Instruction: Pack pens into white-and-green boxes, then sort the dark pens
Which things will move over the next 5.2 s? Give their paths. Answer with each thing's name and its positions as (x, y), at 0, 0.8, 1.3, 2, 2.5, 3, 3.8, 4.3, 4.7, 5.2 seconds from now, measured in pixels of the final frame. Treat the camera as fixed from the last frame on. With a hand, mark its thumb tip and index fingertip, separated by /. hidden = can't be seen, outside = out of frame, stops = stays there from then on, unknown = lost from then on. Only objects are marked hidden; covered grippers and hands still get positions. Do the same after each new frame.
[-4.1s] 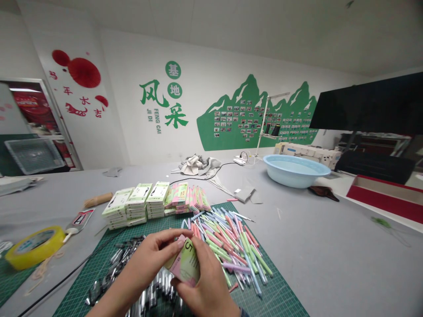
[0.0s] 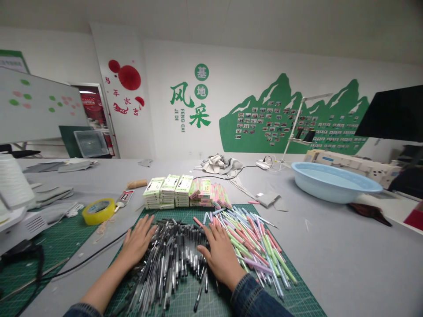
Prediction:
pile of dark pens: (169, 255) (174, 253) (178, 248) (181, 248) (173, 254) (168, 253) stops
left hand: (154, 229)/(153, 217) (156, 237)/(156, 221) (160, 282)/(159, 250) (170, 275)/(168, 245) (147, 235)/(154, 233) (148, 242)/(153, 240) (139, 256)/(143, 253) (138, 253)/(142, 250) (137, 250)/(142, 246) (129, 255)/(132, 254)
right hand: (201, 246)/(203, 225) (201, 249)/(205, 228) (205, 252)/(208, 230) (222, 242)/(216, 231) (212, 237)/(207, 225) (196, 248)/(188, 242) (196, 250)/(188, 246) stops

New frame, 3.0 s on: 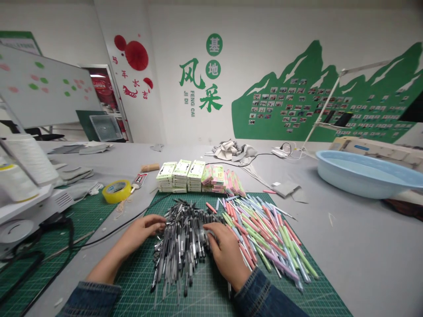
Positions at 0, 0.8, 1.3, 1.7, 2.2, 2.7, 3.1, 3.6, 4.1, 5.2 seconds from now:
left hand: (163, 224)/(168, 222) (155, 236)/(158, 234) (154, 233)/(157, 231) (153, 231)/(157, 227) (146, 235)/(148, 233) (152, 235)/(153, 230) (155, 226)/(161, 223) (156, 224)/(157, 222) (155, 223)/(157, 223) (149, 233)/(151, 232)

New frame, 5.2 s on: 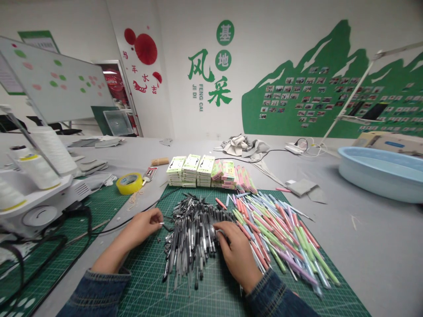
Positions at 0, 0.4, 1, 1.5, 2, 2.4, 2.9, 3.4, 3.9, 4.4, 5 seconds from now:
thin pen refill: hidden hidden hidden hidden hidden hidden (190, 212) (179, 218) (188, 223) (174, 210) hidden
left hand: (161, 225)/(162, 224) (168, 229)/(171, 228) (179, 223)/(173, 229) (178, 220)/(173, 227) (180, 211)/(181, 215) (194, 220)/(187, 223) (204, 213)/(198, 218) (179, 203)/(184, 214) (176, 203)/(179, 211) (175, 202)/(179, 211) (205, 228)/(213, 237)
right hand: (221, 234)/(214, 227) (221, 234)/(213, 228) (221, 234)/(213, 228) (221, 234)/(213, 229) (221, 234)/(213, 228) (222, 234)/(213, 228) (212, 238)/(210, 229) (207, 243)/(205, 240) (205, 249)/(199, 247) (204, 249)/(196, 246) (207, 245)/(202, 234)

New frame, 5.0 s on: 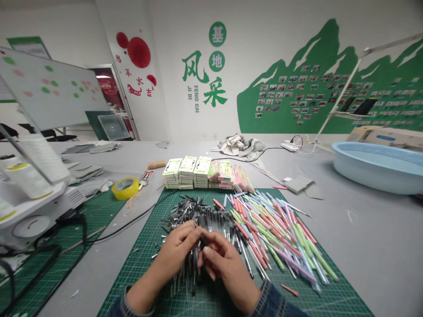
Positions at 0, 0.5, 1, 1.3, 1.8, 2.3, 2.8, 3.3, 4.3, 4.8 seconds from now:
clear pen with black grip: (205, 242) (203, 243) (213, 245) (224, 243) (227, 246) (233, 241) (243, 245) stops
left hand: (201, 230)/(209, 239) (189, 231)/(193, 227) (160, 237)/(166, 237) (174, 225)/(176, 223) (197, 226)/(196, 221) (201, 231)/(202, 226) (203, 234)/(204, 230) (202, 232)/(205, 231) (202, 233)/(206, 231) (203, 235)/(205, 235)
right hand: (204, 247)/(199, 236) (206, 245)/(201, 249) (206, 244)/(201, 248) (206, 244)/(201, 247) (205, 246)/(200, 251) (206, 245)/(204, 245) (205, 247)/(211, 249) (208, 243)/(205, 251) (207, 247)/(208, 250) (209, 245)/(203, 258)

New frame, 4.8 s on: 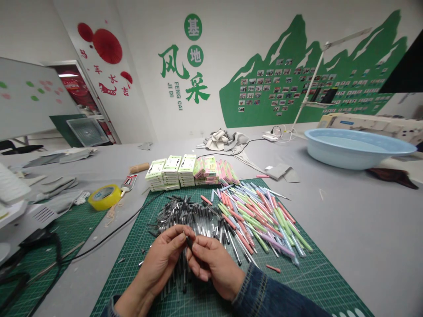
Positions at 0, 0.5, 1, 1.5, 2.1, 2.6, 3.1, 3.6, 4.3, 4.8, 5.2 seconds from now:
clear pen with black grip: hidden hidden hidden (139, 221) (136, 232) stops
clear pen with black grip: hidden hidden hidden hidden hidden hidden (174, 225) (191, 237) (196, 236) (192, 238) (189, 240)
left hand: (188, 234)/(190, 233) (187, 236)/(190, 237) (166, 217)/(173, 216) (146, 221)/(144, 217) (168, 231)/(163, 237) (176, 226)/(176, 215) (177, 220)/(177, 220) (194, 233)/(190, 237) (180, 223)/(177, 228) (171, 216)/(172, 218) (167, 215)/(167, 216)
right hand: (193, 242)/(189, 256) (191, 244)/(187, 260) (195, 238)/(186, 247) (194, 239)/(192, 245) (195, 238)/(193, 242) (194, 241)/(192, 245) (193, 243)/(191, 246) (194, 244)/(195, 236) (194, 243)/(194, 234) (193, 247)/(192, 239) (192, 249)/(189, 241)

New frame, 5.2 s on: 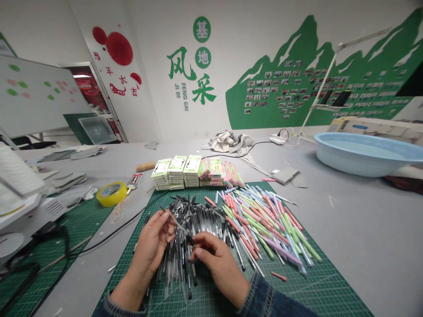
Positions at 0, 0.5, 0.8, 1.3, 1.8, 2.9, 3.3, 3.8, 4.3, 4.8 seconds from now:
clear pen with black grip: (192, 241) (193, 243) (192, 243) (193, 241) (201, 234) (201, 234) (199, 235) (195, 239) (193, 243) (190, 244)
thin pen refill: (174, 221) (166, 217) (170, 218) hidden hidden hidden hidden hidden hidden hidden
left hand: (172, 215)/(171, 216) (167, 215)/(168, 214) (172, 218)/(173, 217) (184, 226)/(188, 231) (157, 220)/(157, 222) (143, 251)/(149, 248) (164, 227)/(164, 226) (182, 230)/(184, 227) (186, 238)/(188, 236) (186, 238)/(188, 238)
right hand: (196, 250)/(193, 242) (197, 251)/(193, 243) (196, 250)/(191, 244) (197, 247)/(193, 243) (202, 236)/(199, 232) (201, 236)/(199, 233) (199, 239)/(197, 234) (197, 246)/(193, 239) (196, 248)/(195, 251) (193, 248)/(192, 251)

